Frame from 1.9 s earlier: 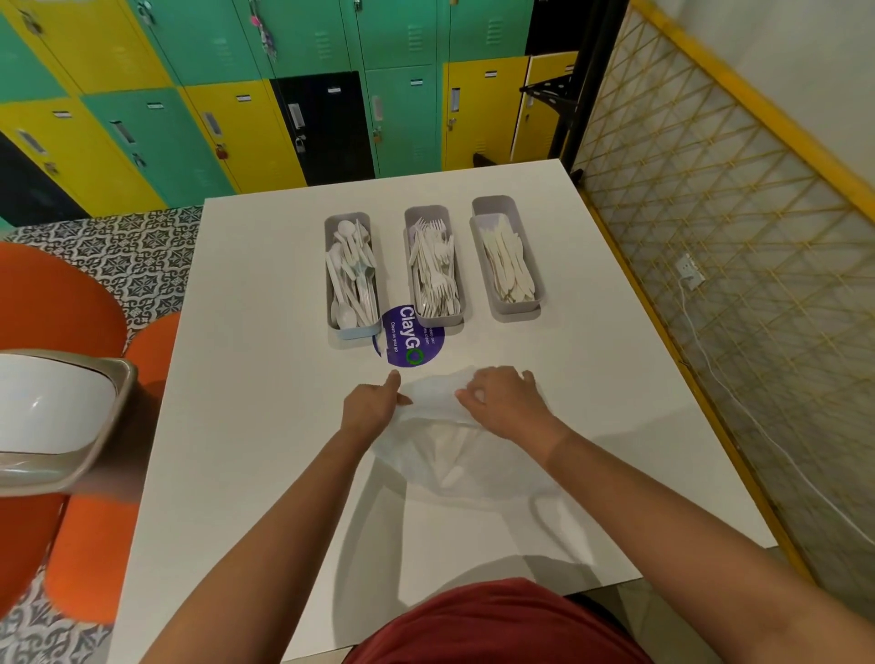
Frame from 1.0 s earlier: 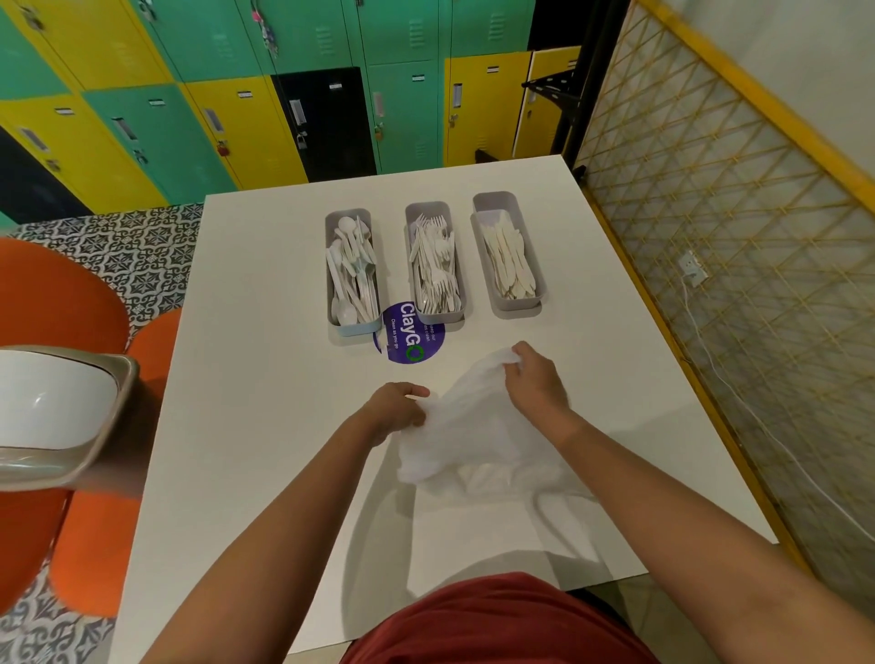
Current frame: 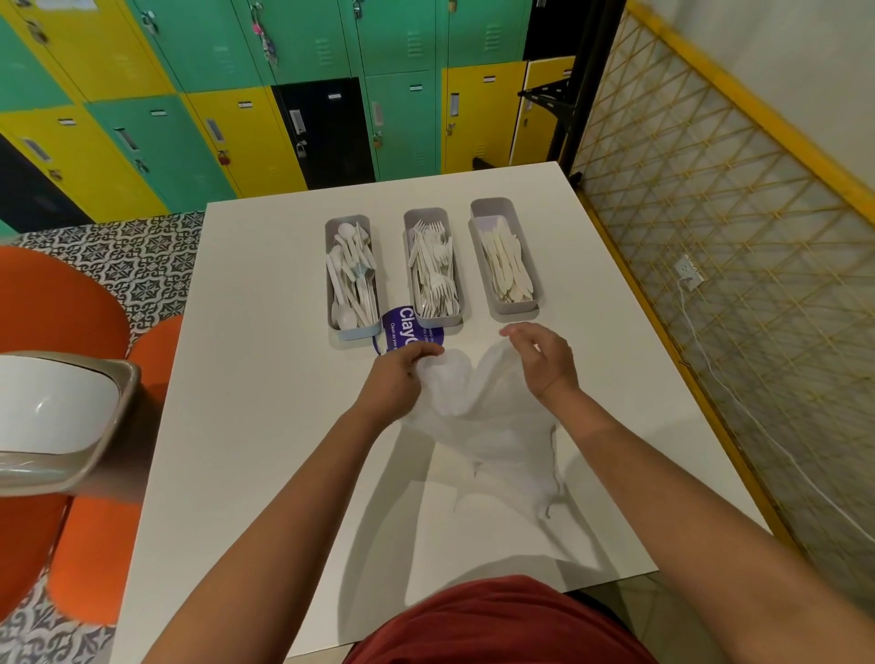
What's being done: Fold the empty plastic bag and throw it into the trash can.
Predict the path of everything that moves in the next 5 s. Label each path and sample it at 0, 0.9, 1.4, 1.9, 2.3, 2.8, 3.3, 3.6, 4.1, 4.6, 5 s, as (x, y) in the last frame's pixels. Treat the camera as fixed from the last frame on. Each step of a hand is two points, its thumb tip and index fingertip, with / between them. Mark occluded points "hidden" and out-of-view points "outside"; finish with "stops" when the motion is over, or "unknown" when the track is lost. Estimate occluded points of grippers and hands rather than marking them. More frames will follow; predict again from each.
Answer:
white plastic bag: (485, 418) (441, 396) (451, 387) (450, 382) (458, 403) (464, 448) (469, 469) (472, 454) (465, 433) stops
left hand: (416, 374)/(438, 353) (433, 336)/(425, 339) (392, 333)/(402, 329) (384, 353)/(392, 359) (442, 384)/(410, 390) (395, 382)/(359, 367) (448, 368)/(450, 367) (388, 369)/(399, 388) (433, 373)/(422, 350) (470, 461)/(436, 382) (452, 452)/(405, 377)
right hand: (510, 325)/(498, 339) (456, 362)/(445, 356) (505, 320)/(487, 339) (516, 351)/(516, 364) (513, 405)/(508, 392) (517, 423)/(503, 418) (487, 400)/(479, 404) (516, 372)/(525, 387) (496, 388)/(482, 363) (472, 415)/(467, 380) (497, 403)/(502, 369)

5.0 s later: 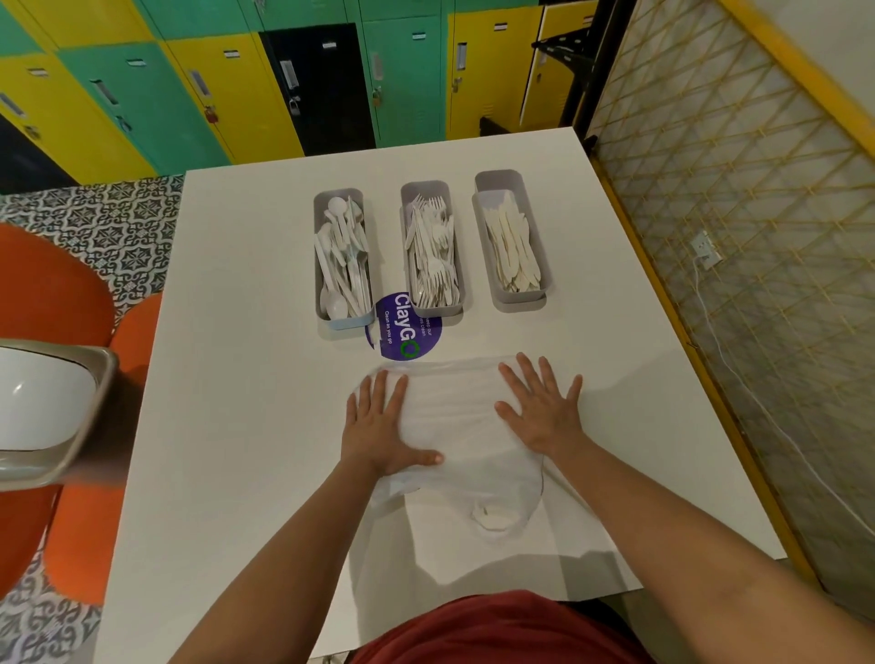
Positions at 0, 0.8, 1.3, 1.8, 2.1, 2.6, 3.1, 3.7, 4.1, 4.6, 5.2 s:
white plastic bag: (458, 431) (424, 390) (433, 425) (449, 421) (453, 414) (449, 415) (437, 434) (454, 446) (460, 441) (438, 448) (448, 447)
left hand: (448, 456)/(400, 371) (451, 474)/(452, 445) (407, 415)/(414, 428) (411, 408)/(406, 413) (386, 431)/(395, 420) (385, 404)/(388, 408) (351, 408)/(353, 413) (413, 403)/(419, 400) (406, 401)/(409, 410) (410, 404)/(414, 395) (455, 480)/(430, 405)
right hand: (498, 402)/(504, 364) (486, 450)/(498, 455) (493, 428)/(500, 447) (495, 399)/(498, 390) (514, 385)/(512, 391) (501, 392)/(515, 364) (488, 411)/(480, 394) (496, 413)/(492, 411) (518, 393)/(522, 389) (453, 457)/(438, 411) (483, 449)/(479, 414)

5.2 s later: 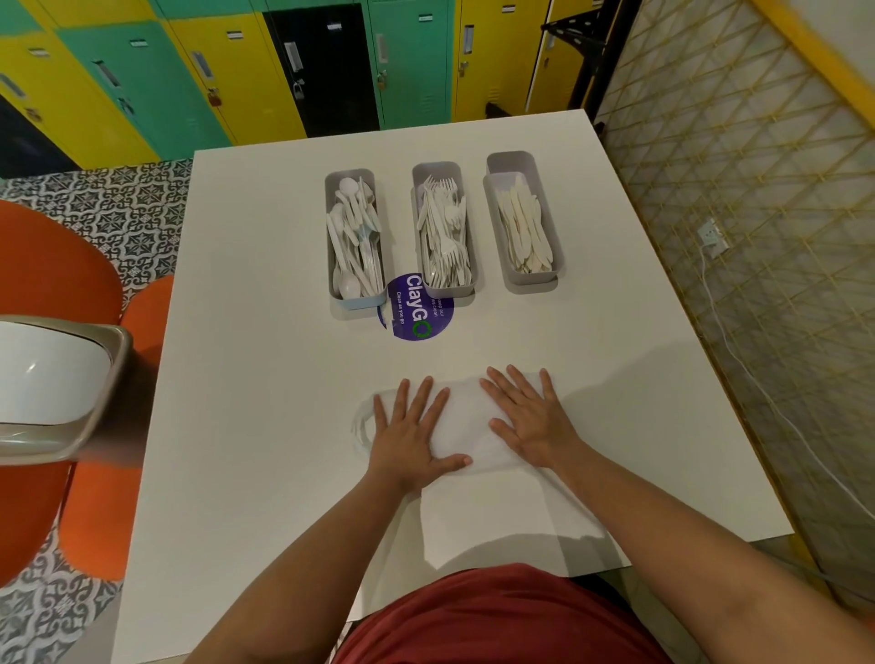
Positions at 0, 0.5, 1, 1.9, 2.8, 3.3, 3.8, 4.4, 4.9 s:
white plastic bag: (461, 424) (459, 421) (443, 395) (454, 403) (450, 410) (454, 411) (453, 409) (449, 402) (457, 398)
left hand: (469, 455)/(443, 383) (408, 412)/(403, 376) (467, 474)/(473, 395) (428, 387)/(442, 395) (417, 394)/(415, 406) (453, 404)/(447, 371) (466, 458)/(435, 374) (438, 470)/(445, 452) (438, 398)/(430, 417)
right hand: (496, 426)/(490, 393) (516, 394)/(499, 376) (498, 400)/(491, 395) (480, 407)/(482, 415) (476, 412)/(472, 381) (462, 419)/(453, 380) (473, 420)/(469, 393) (479, 404)/(474, 366) (476, 426)/(478, 398)

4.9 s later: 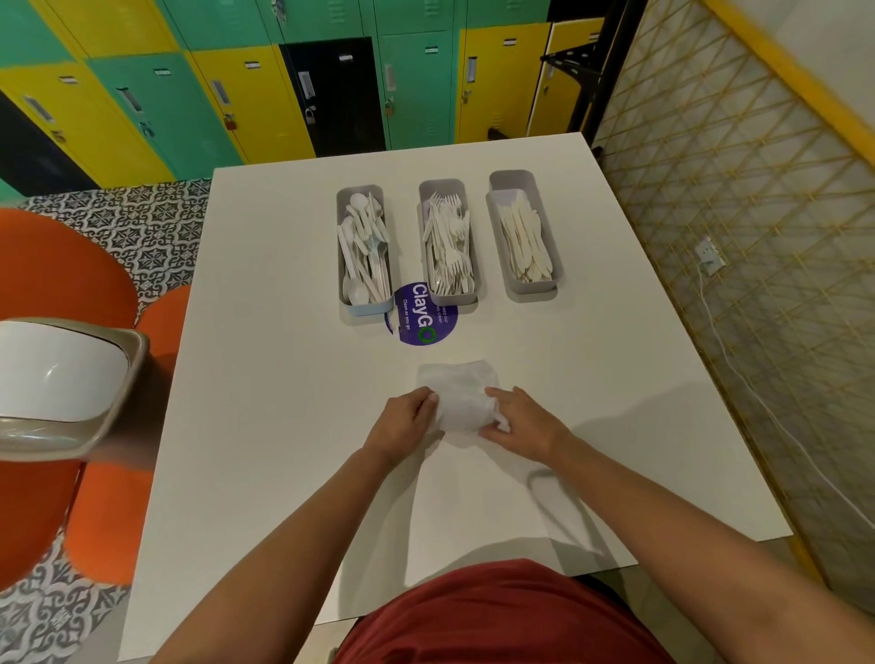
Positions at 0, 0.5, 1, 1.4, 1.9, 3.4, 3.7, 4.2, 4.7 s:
white plastic bag: (461, 400) (460, 398) (454, 410) (458, 414) (458, 408) (465, 416) (452, 413) (458, 430) (460, 428)
left hand: (442, 399)/(434, 416) (434, 392)/(429, 393) (436, 407)/(426, 389) (462, 430)/(453, 390) (449, 426)/(440, 376) (451, 425)/(450, 420) (434, 425)/(429, 422) (443, 413)/(439, 412) (438, 410)/(426, 431)
right hand: (479, 427)/(481, 401) (494, 392)/(499, 399) (472, 419)/(463, 384) (463, 421)/(461, 384) (467, 416)/(474, 380) (471, 427)/(475, 414) (475, 414)/(488, 422) (472, 426)/(470, 414) (475, 410)/(469, 406)

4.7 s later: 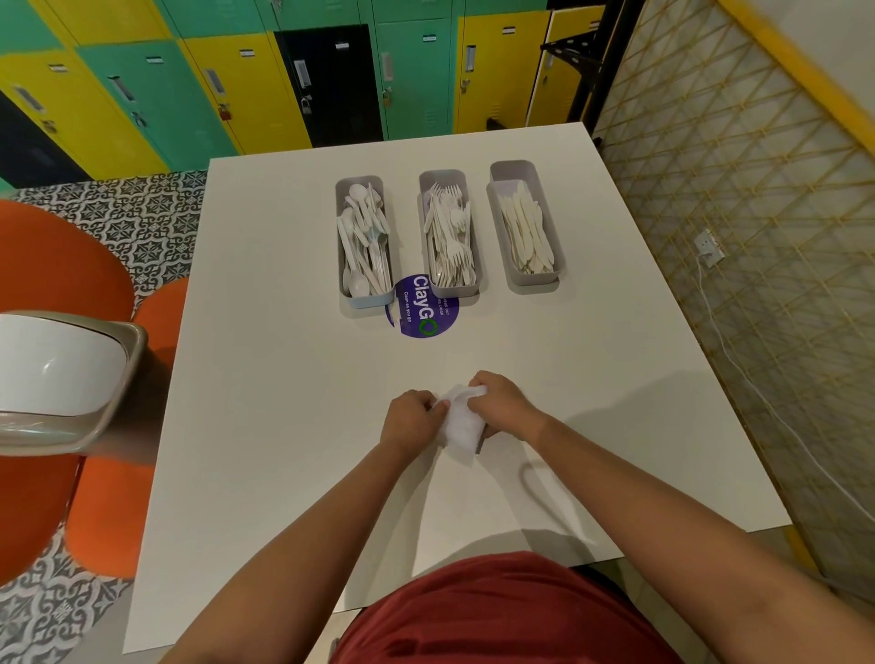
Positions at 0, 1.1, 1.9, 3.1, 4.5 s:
white plastic bag: (462, 420) (447, 396) (418, 386) (135, 363) hidden
white trash can swing lid: (56, 366) (56, 366) (56, 366) (32, 362) (11, 365)
left hand: (440, 403)/(429, 423) (433, 379)/(437, 381) (371, 365)/(384, 385) (27, 382)/outside (28, 387)/outside
right hand: (477, 403)/(471, 399) (462, 393)/(460, 388) (424, 388)/(407, 357) (153, 363)/(142, 343) (110, 369)/(116, 361)

